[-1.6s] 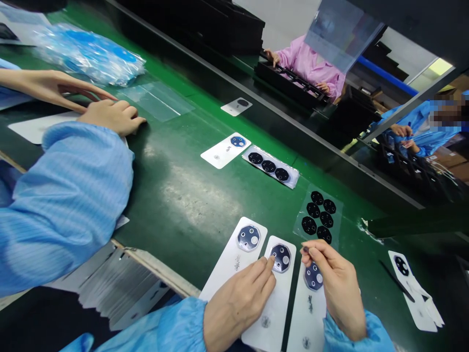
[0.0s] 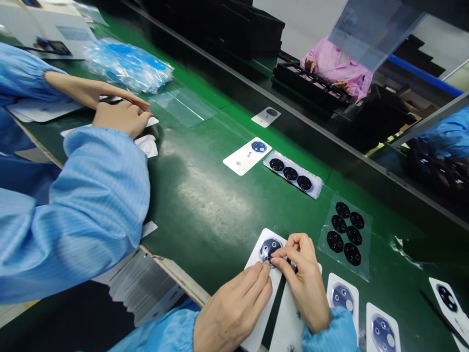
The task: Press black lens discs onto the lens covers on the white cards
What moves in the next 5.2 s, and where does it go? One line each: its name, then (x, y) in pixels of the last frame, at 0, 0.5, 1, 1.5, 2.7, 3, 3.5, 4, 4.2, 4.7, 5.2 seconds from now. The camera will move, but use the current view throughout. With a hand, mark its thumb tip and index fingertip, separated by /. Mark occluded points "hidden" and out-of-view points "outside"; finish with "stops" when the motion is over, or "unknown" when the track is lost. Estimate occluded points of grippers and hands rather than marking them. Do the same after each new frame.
small piece of tape: (270, 259) (269, 257) (269, 258) (270, 258) (302, 262) (303, 258) (291, 254) (269, 246) (265, 248) (268, 244) (264, 245)
left hand: (264, 293)/(270, 279) (264, 292)/(270, 279) (264, 292)/(270, 279) (264, 293)/(271, 279) (259, 280)/(265, 275) (258, 270)/(267, 264) (257, 272)/(268, 264) stops
right hand: (281, 255)/(273, 262) (281, 254)/(273, 261) (281, 257)/(271, 261) (281, 257)/(271, 264) (307, 258)/(304, 261) (307, 255)/(300, 248) (291, 254)/(289, 252) (277, 242)/(270, 250) stops

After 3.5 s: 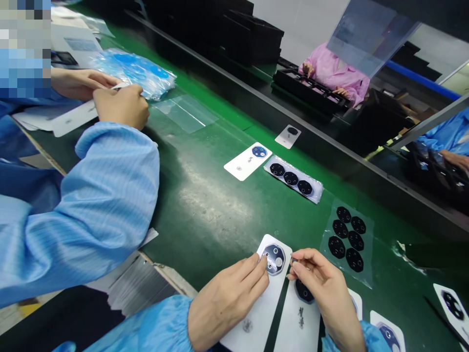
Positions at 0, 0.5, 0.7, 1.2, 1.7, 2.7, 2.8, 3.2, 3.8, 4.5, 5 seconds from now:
small piece of tape: (292, 261) (270, 252) (266, 255) (269, 251) (265, 251) (367, 251) (401, 259) hidden hidden hidden hidden
blue protective film: hidden hidden hidden hidden hidden hidden hidden hidden hidden (393, 342) outside
left hand: (259, 279)/(269, 271) (259, 282)/(267, 273) (258, 281)/(266, 272) (258, 281)/(267, 271) (257, 281)/(266, 270) (256, 283)/(266, 276) (258, 284)/(266, 277) (258, 280)/(269, 271) (305, 337)/(298, 300) outside outside
right hand: (293, 261)/(291, 259) (279, 249)/(272, 256) (278, 252)/(268, 260) (278, 248)/(270, 254) (278, 249)/(268, 256) (377, 256)/(371, 256) (407, 266)/(400, 265) (407, 278)/(390, 266) (423, 291)/(423, 275) (397, 320)/(399, 331) outside

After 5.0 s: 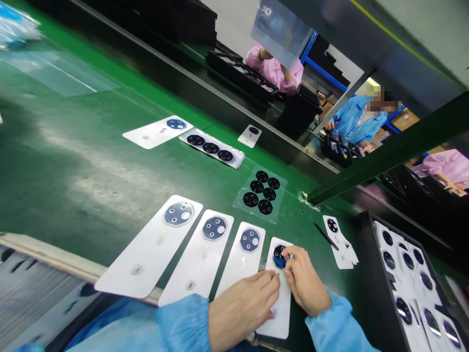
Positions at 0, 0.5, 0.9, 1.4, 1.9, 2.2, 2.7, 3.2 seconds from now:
blue protective film: (281, 260) (262, 237) (255, 241) (247, 245) (233, 229) (225, 224) (218, 242) (208, 270)
left hand: (276, 314)/(278, 290) (259, 300)/(262, 287) (245, 297)/(249, 278) (245, 299)/(249, 277) (231, 296)/(237, 282) (202, 284)/(210, 270) (202, 283)/(212, 264) (202, 284)/(209, 271)
right hand: (289, 269)/(286, 276) (258, 233)/(258, 234) (253, 228)/(255, 233) (254, 247)/(252, 254) (227, 219)/(227, 222) (217, 218)/(219, 222) (220, 218)/(220, 223) (210, 246)/(210, 255)

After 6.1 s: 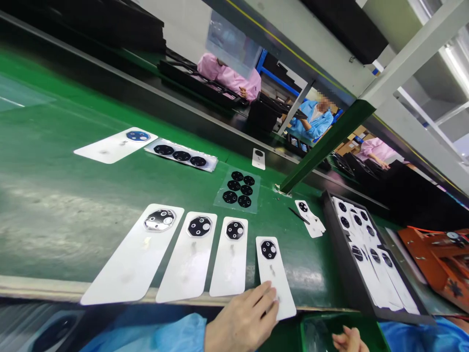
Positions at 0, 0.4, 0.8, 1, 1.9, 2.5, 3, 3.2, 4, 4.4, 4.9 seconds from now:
white phone back card: (276, 278) (272, 288) (188, 269) (171, 264) (177, 253) (139, 219) (140, 209) (140, 208) (139, 210) (152, 225) (201, 246)
black lens disc: (245, 201) (245, 201) (245, 201) (245, 201) (245, 203) (244, 204) (243, 202) (244, 204) (245, 201) (251, 200) (224, 229)
left hand: (274, 317)/(279, 306) (251, 335)/(269, 321) (183, 253)/(165, 222) (190, 250)/(196, 232) (202, 245)/(203, 223) (178, 223)/(181, 206) (175, 217)/(178, 207) (175, 215)/(179, 205) (176, 216)/(179, 204) (187, 227)/(188, 209) (217, 246)/(218, 217)

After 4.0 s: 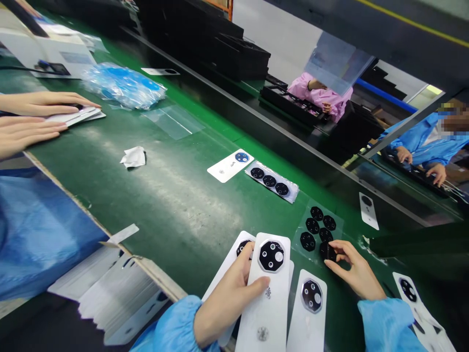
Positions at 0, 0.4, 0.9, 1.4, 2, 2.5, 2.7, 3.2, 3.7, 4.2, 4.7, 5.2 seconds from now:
white phone back card: (267, 294) (280, 331) outside outside outside outside outside outside outside outside outside outside
black lens disc: (328, 252) (347, 266) (331, 326) (335, 330) (331, 324) (333, 324) (331, 324) (331, 326) (335, 337) (335, 338) (338, 337) outside
left hand: (278, 277)/(271, 245) (286, 298)/(281, 257) (314, 340)/(309, 282) (313, 338)/(308, 282) (313, 334)/(306, 281) (313, 331)/(304, 278) (307, 323)/(299, 274) (312, 301)/(312, 282) (310, 298)/(312, 286) (310, 298)/(310, 290) (313, 298)/(315, 292) (335, 340)/(324, 299)
right hand: (328, 257)/(329, 246) (345, 273)/(345, 254) (328, 329)/(325, 299) (330, 334)/(327, 303) (325, 327)/(324, 299) (323, 325)/(323, 298) (320, 322)/(320, 297) (318, 320)/(318, 289) (332, 340)/(330, 310) (336, 347)/(334, 313) (341, 326)/(326, 308) (343, 338)/(335, 337)

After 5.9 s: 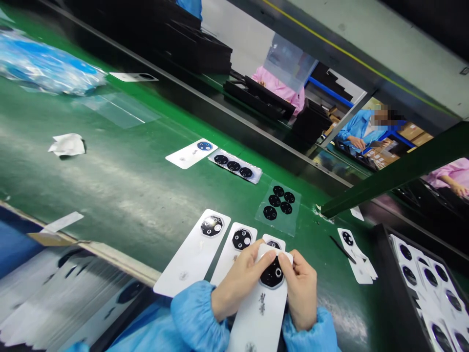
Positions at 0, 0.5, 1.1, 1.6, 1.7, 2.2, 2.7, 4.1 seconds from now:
white phone back card: (262, 305) (269, 303) (280, 292) (266, 280) (260, 267) (313, 182) (305, 181) (305, 181)
white phone back card: (274, 244) (274, 244) (274, 244) (274, 244) (274, 244) (274, 244) (269, 282) (259, 287)
black lens disc: (272, 271) (275, 263) (277, 256) (266, 239) (257, 227) (312, 171) (306, 175) (306, 175)
left hand: (281, 251)/(274, 259) (276, 246)/(275, 252) (273, 252)/(273, 242) (273, 247)/(261, 224) (266, 234)/(253, 214) (276, 275)/(280, 241) (266, 277)/(267, 225) (265, 270)/(259, 230)
right hand: (280, 254)/(285, 274) (285, 243)/(274, 249) (281, 242)/(272, 244) (282, 259)/(278, 268) (277, 276)/(276, 279) (318, 188)/(316, 188) unknown

